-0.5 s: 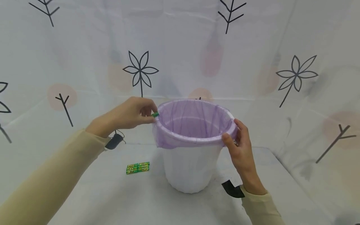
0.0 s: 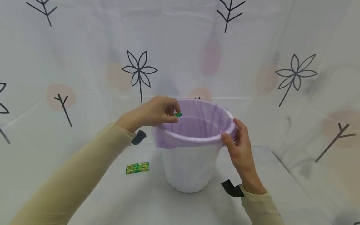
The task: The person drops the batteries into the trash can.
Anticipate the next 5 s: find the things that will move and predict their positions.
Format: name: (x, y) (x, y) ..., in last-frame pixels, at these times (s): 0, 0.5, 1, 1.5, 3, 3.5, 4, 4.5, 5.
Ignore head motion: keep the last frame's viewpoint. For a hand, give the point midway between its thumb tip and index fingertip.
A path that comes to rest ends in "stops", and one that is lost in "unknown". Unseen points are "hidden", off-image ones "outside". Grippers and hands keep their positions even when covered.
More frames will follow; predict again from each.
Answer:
green and yellow battery: (178, 115) (189, 118) (192, 120) (193, 124) hidden hidden hidden hidden hidden
left hand: (183, 118) (193, 122) (197, 123) (197, 124) (161, 132) (152, 149) (150, 166) (150, 171) (150, 172)

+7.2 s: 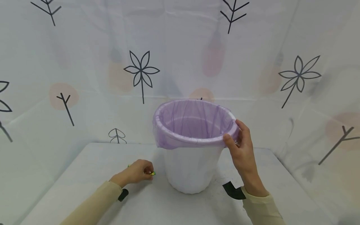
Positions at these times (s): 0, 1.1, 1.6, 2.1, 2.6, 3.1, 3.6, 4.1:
green and yellow battery: (151, 174) (142, 143) (156, 123) (179, 116) (187, 119) (192, 121) (193, 122) hidden
left hand: (157, 177) (148, 147) (161, 127) (183, 121) (191, 122) (196, 125) (197, 124) (197, 122)

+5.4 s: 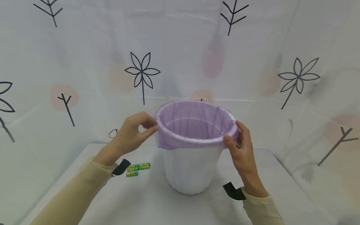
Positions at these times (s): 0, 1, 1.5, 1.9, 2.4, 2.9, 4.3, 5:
green and yellow battery: (132, 174) (132, 174) (132, 174) (132, 174) (134, 174) (136, 176) (142, 177) (154, 171)
left hand: (161, 128) (149, 158) (144, 170) (142, 175) (142, 177) (142, 179) (148, 179) (159, 175)

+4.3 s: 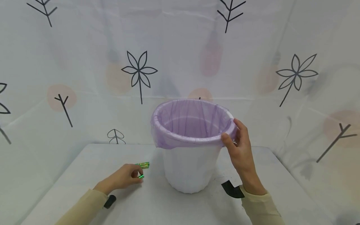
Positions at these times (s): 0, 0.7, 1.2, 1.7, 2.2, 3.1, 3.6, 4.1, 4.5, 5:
green and yellow battery: (140, 177) (151, 172) (154, 160) (166, 137) (178, 120) (188, 120) (189, 119) hidden hidden hidden
left hand: (147, 179) (158, 175) (161, 164) (174, 143) (185, 124) (194, 122) (196, 122) (195, 121) (194, 118) (177, 121)

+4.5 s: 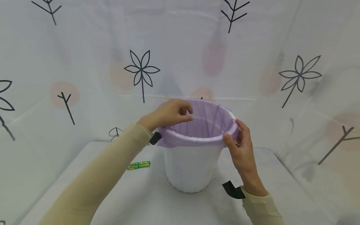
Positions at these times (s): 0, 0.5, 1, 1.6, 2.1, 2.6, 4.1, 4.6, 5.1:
green and yellow battery: (145, 166) (145, 166) (145, 166) (145, 166) (145, 166) (145, 166) (148, 170) (150, 173) (151, 175)
left hand: (197, 118) (179, 121) (165, 134) (157, 148) (153, 158) (152, 164) (154, 173) (156, 176) (156, 177)

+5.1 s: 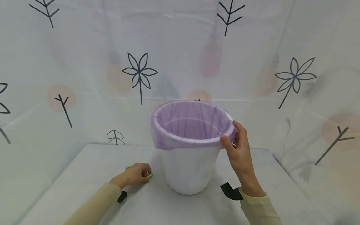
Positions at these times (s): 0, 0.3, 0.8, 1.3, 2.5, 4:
green and yellow battery: (148, 176) (149, 178) (154, 184) (159, 186) (168, 157) (189, 117)
left hand: (154, 179) (155, 180) (160, 186) (166, 188) (175, 163) (194, 121)

